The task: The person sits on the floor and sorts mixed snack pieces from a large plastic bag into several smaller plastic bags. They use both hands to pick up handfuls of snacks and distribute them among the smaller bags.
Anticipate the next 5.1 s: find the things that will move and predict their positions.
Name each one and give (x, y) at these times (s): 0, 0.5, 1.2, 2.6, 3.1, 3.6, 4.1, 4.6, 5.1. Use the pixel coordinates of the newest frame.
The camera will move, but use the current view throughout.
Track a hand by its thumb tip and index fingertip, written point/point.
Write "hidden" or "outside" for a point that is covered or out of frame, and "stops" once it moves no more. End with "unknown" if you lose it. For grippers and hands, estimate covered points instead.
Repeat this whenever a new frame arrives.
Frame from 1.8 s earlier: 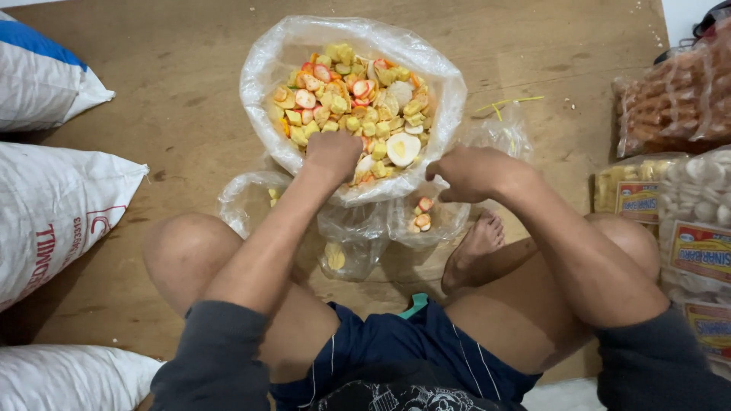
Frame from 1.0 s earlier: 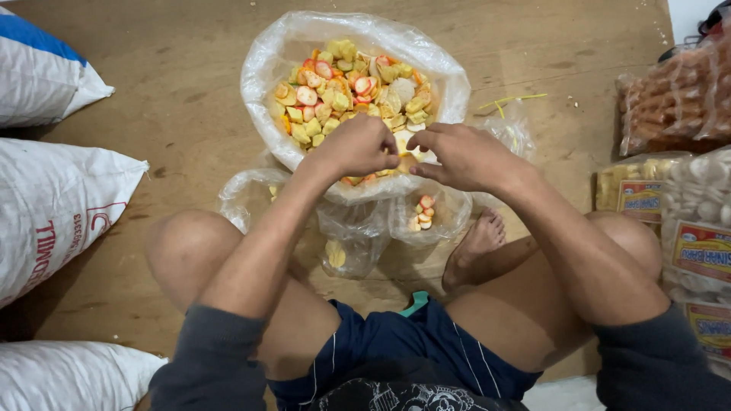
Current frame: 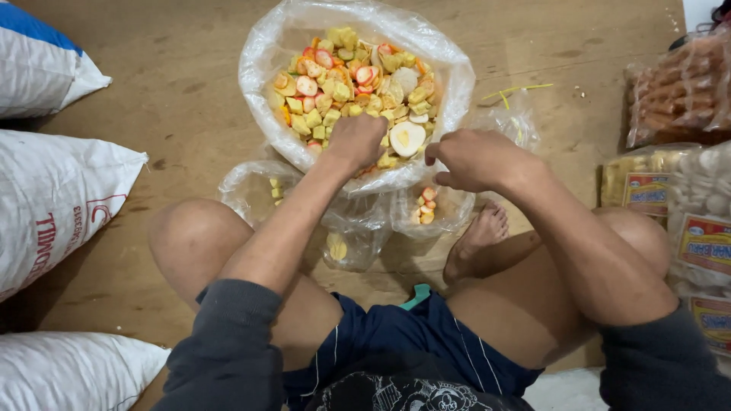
small clear plastic bag: (258, 193) (258, 193) (258, 193) (280, 209) (278, 198) (276, 201) (284, 201) (276, 199) (276, 200)
yellow cube snack piece: hidden (375, 134) (260, 213) hidden hidden hidden hidden hidden hidden
left hand: (381, 151)/(380, 140) (378, 151)/(367, 136) (270, 200)/(256, 182) (265, 167)/(251, 193) (251, 166)/(252, 178) (234, 156)/(242, 162) (276, 195)/(278, 193) (271, 207)/(264, 186) (257, 173)/(236, 166)
right hand: (439, 177)/(436, 166) (375, 155)/(367, 128) (382, 158)/(375, 144) (329, 213)/(320, 210) (300, 236)/(282, 220) (295, 232)/(291, 220) (309, 230)/(301, 217) (306, 238)/(298, 212) (339, 160)/(340, 146)

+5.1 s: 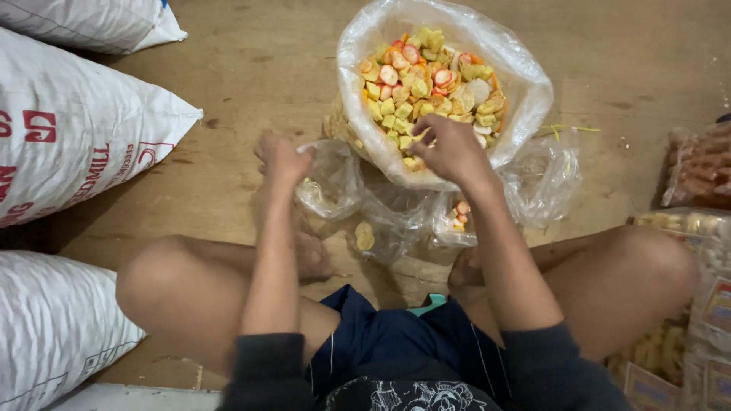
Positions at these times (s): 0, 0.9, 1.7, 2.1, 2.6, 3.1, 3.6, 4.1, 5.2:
yellow cube snack piece: hidden hidden hidden hidden (427, 104) (364, 160) hidden hidden hidden
left hand: (317, 150)/(297, 140) (354, 132)/(357, 101) (339, 182)/(337, 167) (323, 183)/(322, 164) (374, 155)/(371, 122) (363, 175)/(363, 160) (335, 186)/(323, 170) (365, 156)/(361, 150) (341, 178)/(334, 164)
right hand: (410, 150)/(412, 138) (420, 149)/(422, 132) (458, 131)/(459, 111) (448, 134)/(450, 123) (432, 116)/(431, 97) (423, 110)/(425, 96) (442, 130)/(443, 116) (441, 118)/(446, 102) (431, 131)/(430, 114)

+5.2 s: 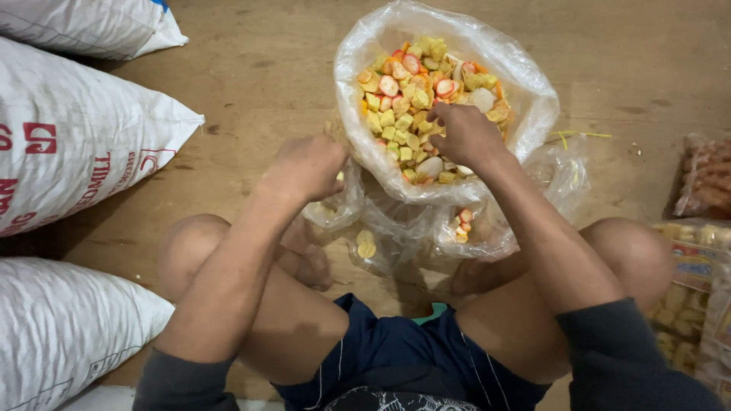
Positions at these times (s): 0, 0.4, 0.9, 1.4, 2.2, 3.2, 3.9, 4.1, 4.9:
small clear plastic bag: (393, 235) (393, 235) (393, 235) (393, 235) (393, 235) (389, 237) (374, 253) (381, 244) (398, 243)
left hand: (339, 189)/(332, 175) (338, 194)/(330, 177) (368, 167)/(372, 139) (404, 153)/(405, 137) (361, 217)/(355, 209) (388, 290)/(387, 286) (372, 322)/(374, 291) (379, 324)/(379, 295) (373, 252)/(366, 234)
right hand: (432, 140)/(431, 122) (426, 136)/(431, 123) (426, 130)/(434, 116) (410, 149)/(401, 110) (441, 131)/(440, 127) (407, 244)/(405, 239) (412, 251)/(402, 242) (423, 235)/(420, 243) (425, 234)/(406, 227)

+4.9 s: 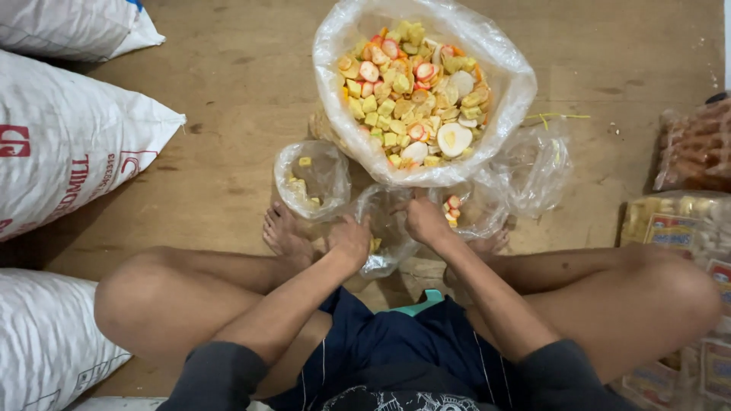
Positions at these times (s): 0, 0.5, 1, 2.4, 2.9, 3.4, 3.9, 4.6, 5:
flat yellow cracker: hidden hidden hidden hidden (393, 122) (388, 196) hidden hidden hidden
left hand: (362, 240)/(355, 222) (354, 234)/(349, 218) (366, 219)/(372, 201) (354, 155)/(354, 140) (388, 137)/(381, 118) (380, 193)/(373, 192) (372, 214)/(360, 203) (392, 151)/(383, 137) (398, 144)/(386, 143)
right hand: (412, 218)/(393, 212) (418, 213)/(418, 216) (411, 206)/(416, 212) (405, 110)/(415, 106) (405, 137)/(407, 129) (443, 128)/(438, 116) (416, 152)/(405, 149) (411, 136)/(408, 128) (419, 126)/(415, 116)

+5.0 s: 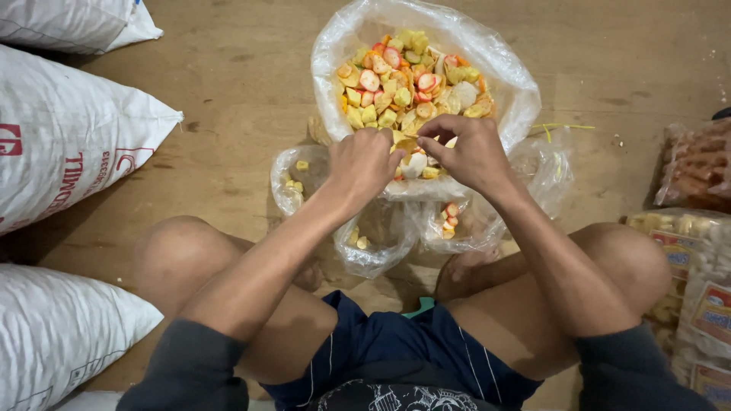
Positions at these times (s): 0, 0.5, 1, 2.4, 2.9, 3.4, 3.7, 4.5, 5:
flat yellow cracker: hidden hidden hidden (404, 155) (385, 230) hidden hidden hidden hidden
left hand: (399, 160)/(386, 157) (387, 174)/(377, 174) (367, 225)/(363, 221) (402, 176)/(397, 143) (375, 237)/(375, 220) (374, 218)/(370, 207) (374, 213)/(369, 202) (382, 199)/(378, 195) (370, 216)/(366, 202)
right hand: (420, 143)/(416, 133) (434, 160)/(426, 136) (461, 134)/(459, 114) (414, 153)/(412, 151) (417, 142)/(417, 132) (402, 149)/(407, 138) (404, 150)/(409, 143) (421, 171)/(419, 156) (413, 161)/(409, 147)

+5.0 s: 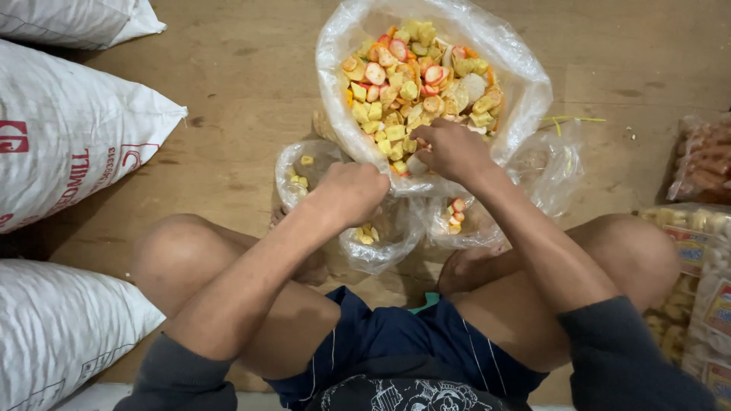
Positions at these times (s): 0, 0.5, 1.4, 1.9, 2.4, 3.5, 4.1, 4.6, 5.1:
yellow cube snack piece: hidden (404, 131) (327, 189) hidden hidden hidden hidden hidden hidden
yellow cube snack piece: hidden hidden hidden hidden (393, 136) (337, 173) hidden hidden hidden
left hand: (376, 211)/(372, 197) (383, 163)/(379, 139) (321, 195)/(314, 181) (335, 180)/(322, 171) (373, 151)/(376, 125) (330, 190)/(323, 172) (336, 196)/(322, 176) (351, 186)/(339, 164) (412, 149)/(416, 108)
right hand: (419, 155)/(416, 141) (410, 142)/(414, 124) (404, 158)/(402, 147) (399, 161)/(408, 159) (407, 144)/(417, 137) (411, 146)/(405, 126) (404, 152)/(396, 134) (412, 153)/(408, 139) (422, 121)/(414, 113)

